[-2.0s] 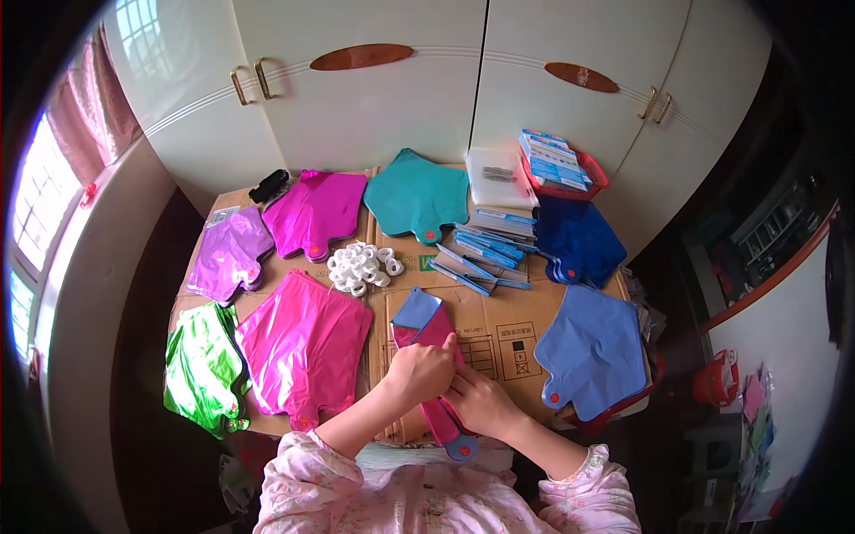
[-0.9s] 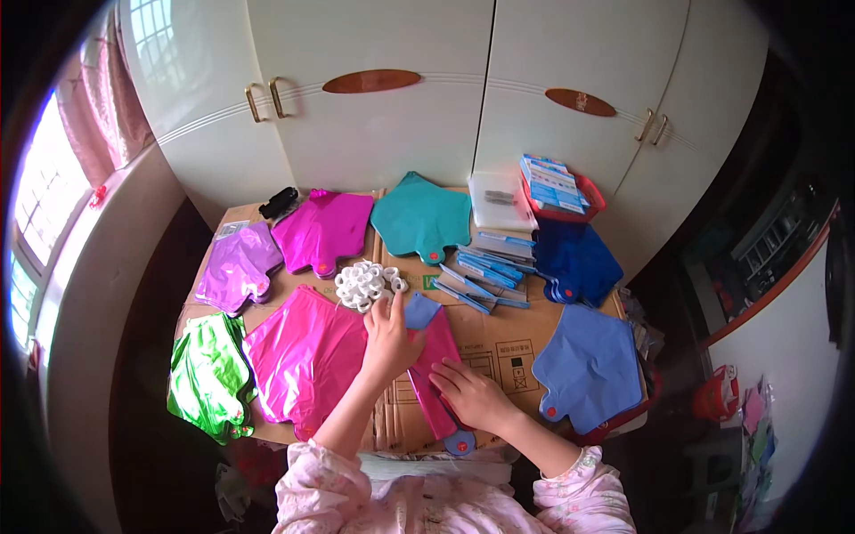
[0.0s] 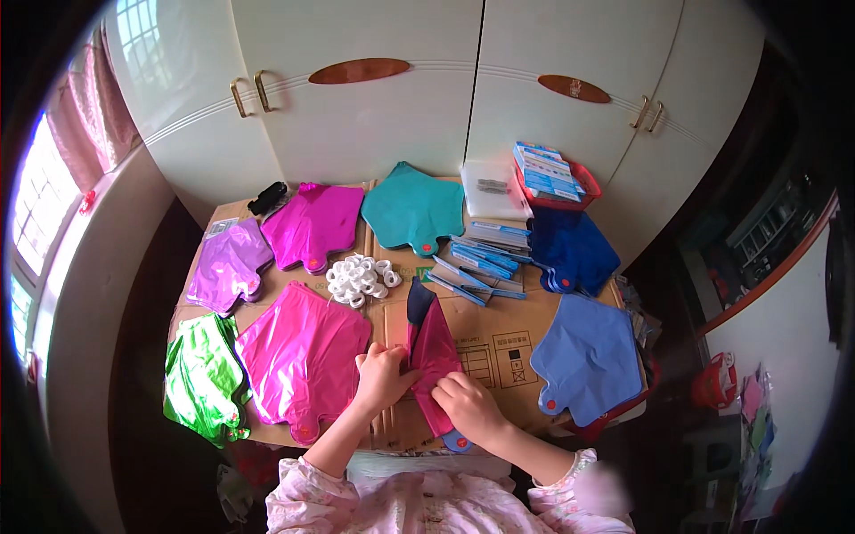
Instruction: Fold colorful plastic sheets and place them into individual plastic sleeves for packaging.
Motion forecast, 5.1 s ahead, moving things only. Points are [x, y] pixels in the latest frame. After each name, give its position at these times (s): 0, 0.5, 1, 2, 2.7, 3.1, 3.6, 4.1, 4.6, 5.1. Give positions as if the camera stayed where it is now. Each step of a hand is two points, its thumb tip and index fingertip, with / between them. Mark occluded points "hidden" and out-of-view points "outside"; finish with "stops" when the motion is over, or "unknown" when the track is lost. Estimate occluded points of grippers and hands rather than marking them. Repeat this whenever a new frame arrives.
folded pink and blue foil balloon sheets: [434, 363] [434, 370] [434, 372] [457, 403] [455, 408] [456, 413] [459, 422] [464, 439] [443, 416] [435, 412]
left hand: [421, 377]/[404, 364] [421, 379]/[412, 365] [417, 379]/[409, 367] [411, 399]/[421, 386] [410, 404]/[422, 388] [404, 410]/[421, 389] [423, 447]/[433, 412] [430, 459]/[445, 446] [410, 423]/[406, 430] [406, 416]/[400, 426]
right hand: [445, 403]/[439, 397] [447, 394]/[449, 374] [448, 393]/[453, 371] [444, 425]/[452, 379] [472, 377]/[456, 361] [464, 384]/[445, 378] [474, 403]/[448, 386] [485, 445]/[456, 419] [468, 407]/[473, 403] [458, 415]/[464, 407]

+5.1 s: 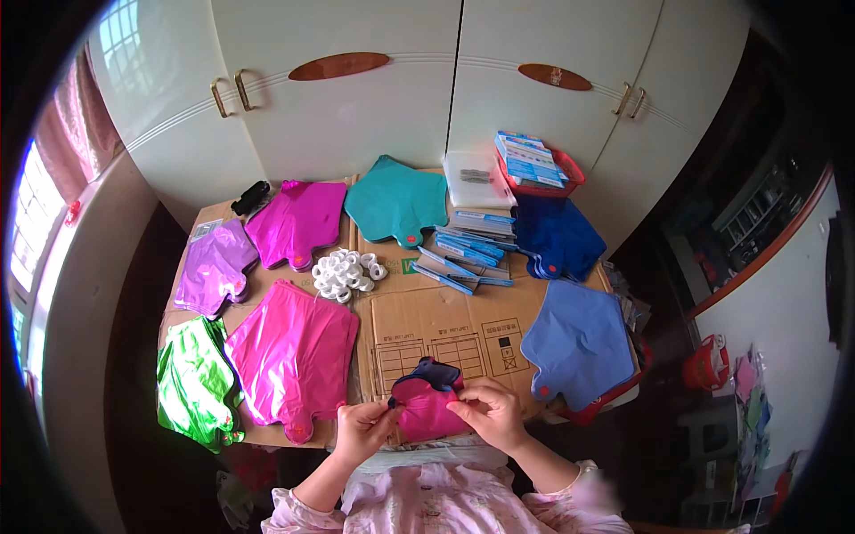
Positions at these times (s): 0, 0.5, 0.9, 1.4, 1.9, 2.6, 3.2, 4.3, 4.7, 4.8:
folded pink and blue foil balloon sheets: [427, 403] [428, 402] [428, 399] [430, 397] [434, 386] [439, 390] [434, 394] [431, 393] stops
left hand: [399, 409]/[394, 419] [397, 404]/[394, 410] [397, 403]/[399, 399] [402, 398]/[402, 399] [407, 371]/[409, 370] [403, 385]/[409, 376] [403, 395]/[409, 382] [393, 403]/[406, 382] [420, 299]/[423, 293] [425, 279]/[429, 277]
right hand: [451, 405]/[457, 397] [461, 396]/[448, 391] [456, 385]/[455, 379] [453, 379]/[453, 377] [453, 367]/[454, 373] [455, 354]/[455, 353] [449, 375]/[441, 359] [451, 391]/[436, 366] [444, 395]/[426, 368] unknown

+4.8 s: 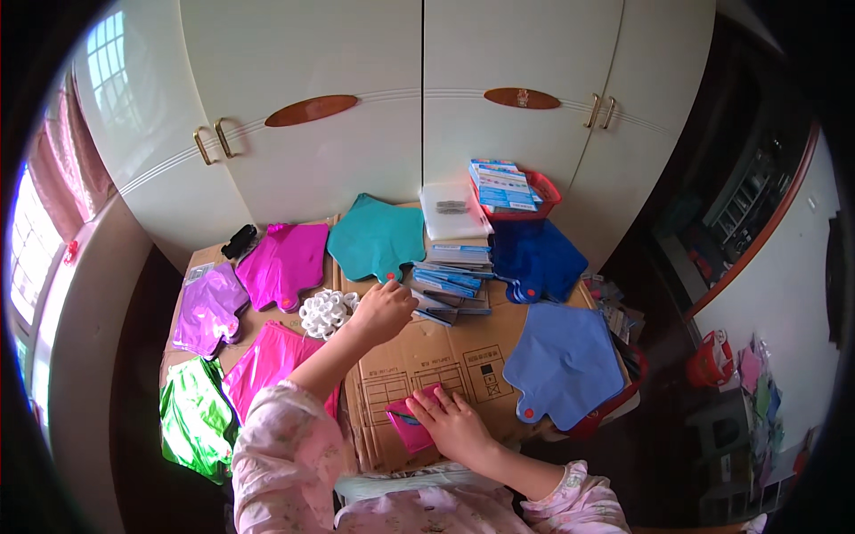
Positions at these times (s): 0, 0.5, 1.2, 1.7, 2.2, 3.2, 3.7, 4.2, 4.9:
folded pink and blue foil balloon sheets: [416, 421] [418, 421] [421, 422] [421, 423] [435, 456] [413, 410] [411, 412] [413, 413] [417, 415]
cardboard backing card with blue flap: hidden hidden hidden [435, 300] [402, 348] [416, 399] [417, 399] [417, 405] [421, 407]
left hand: [407, 314]/[410, 311] [409, 301]/[409, 302] [415, 310]/[416, 308] [414, 302]/[416, 299] [358, 390]/[367, 379] [404, 468]/[400, 433] [404, 469]/[403, 432] [402, 472]/[404, 433] [427, 488]/[434, 446]

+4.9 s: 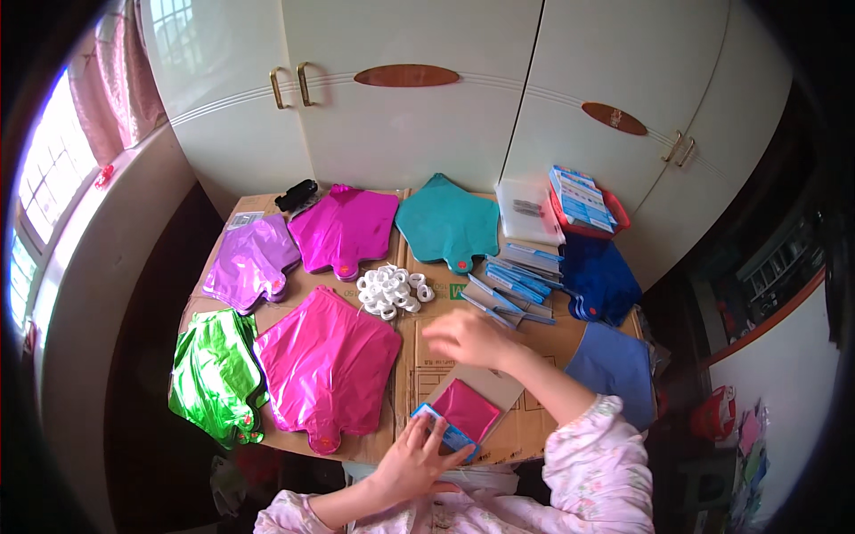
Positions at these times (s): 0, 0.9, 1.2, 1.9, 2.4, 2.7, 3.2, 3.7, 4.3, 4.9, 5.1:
small white ribbon coil: hidden [401, 282] [460, 353] [474, 390] hidden hidden hidden hidden hidden hidden hidden
clear plastic sleeve: hidden hidden hidden hidden hidden hidden hidden hidden [524, 211] [524, 307] [520, 339]
left hand: [456, 487]/[474, 447] [462, 482]/[483, 444] [462, 481]/[483, 445] [458, 481]/[483, 445] [457, 481]/[483, 446] [457, 480]/[482, 446] [449, 453]/[472, 439] [449, 448]/[471, 436] [454, 445]/[472, 432] [459, 445]/[469, 434] [454, 457]/[467, 447]
right hand: [433, 349]/[429, 338] [398, 279]/[400, 277] [467, 356]/[475, 357] [473, 390]/[477, 379] [470, 406]/[467, 403] [468, 417]/[463, 422] [473, 413]/[469, 402] [489, 332]/[493, 318] [534, 239]/[529, 238] [511, 339]/[514, 341] [504, 369]/[509, 372]

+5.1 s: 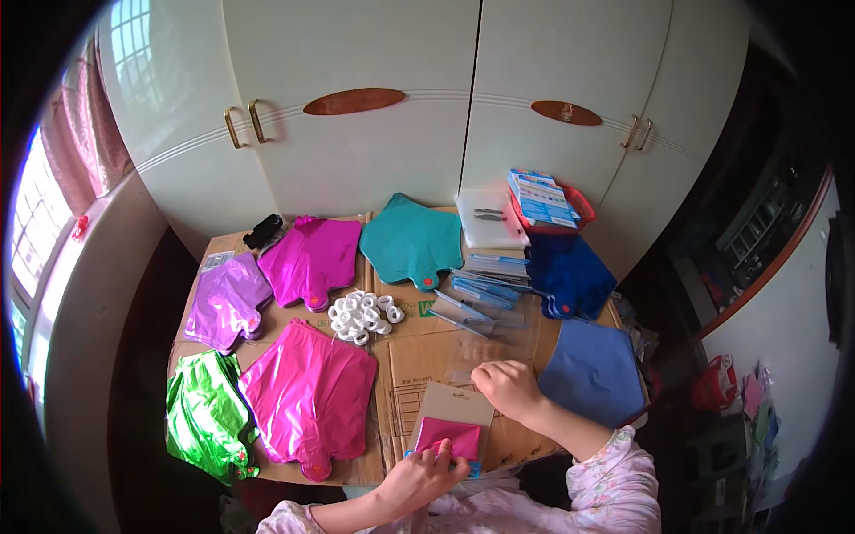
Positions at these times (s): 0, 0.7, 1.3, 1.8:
folded pink and blue foil balloon sheets: [448, 441] [426, 448] [420, 441] [412, 439]
cardboard backing card with blue flap: [450, 427] [431, 434] [423, 428] [415, 425]
clear plastic sleeve: [492, 347] [479, 368] stops
left hand: [443, 470]/[453, 459] [416, 479]/[429, 468] [418, 471]/[428, 460] [413, 468]/[420, 458]
right hand: [480, 379]/[485, 381] [472, 397]/[466, 384] [471, 400]/[474, 383] [470, 408]/[469, 390]

